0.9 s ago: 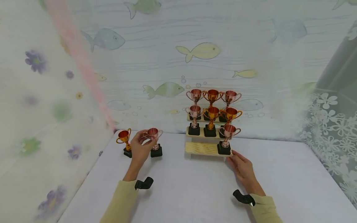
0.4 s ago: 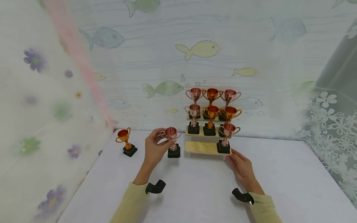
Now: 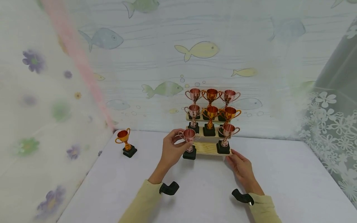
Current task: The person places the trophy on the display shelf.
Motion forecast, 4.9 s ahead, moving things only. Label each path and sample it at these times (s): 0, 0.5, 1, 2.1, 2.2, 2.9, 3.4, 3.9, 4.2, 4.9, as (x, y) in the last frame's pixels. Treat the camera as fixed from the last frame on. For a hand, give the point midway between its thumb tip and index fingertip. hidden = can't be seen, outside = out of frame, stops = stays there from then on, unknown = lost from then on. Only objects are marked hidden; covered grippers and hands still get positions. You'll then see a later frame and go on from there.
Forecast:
small rose-pink trophy: (190, 144) (200, 142) (207, 140) stops
left hand: (187, 137) (199, 135) (207, 133) (209, 130) (210, 130) (192, 143) (143, 158) (118, 148) (121, 141) (124, 136)

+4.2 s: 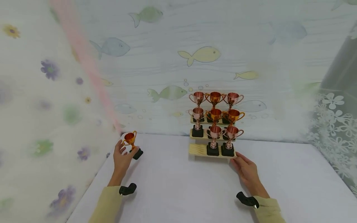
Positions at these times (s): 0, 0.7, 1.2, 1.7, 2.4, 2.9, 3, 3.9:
small gold trophy: (133, 146) (134, 146) (140, 147) (154, 147) (179, 145) (195, 143) (196, 142) (198, 140)
left hand: (127, 143) (131, 138) (137, 139) (151, 138) (178, 138) (194, 135) (196, 134) (198, 132)

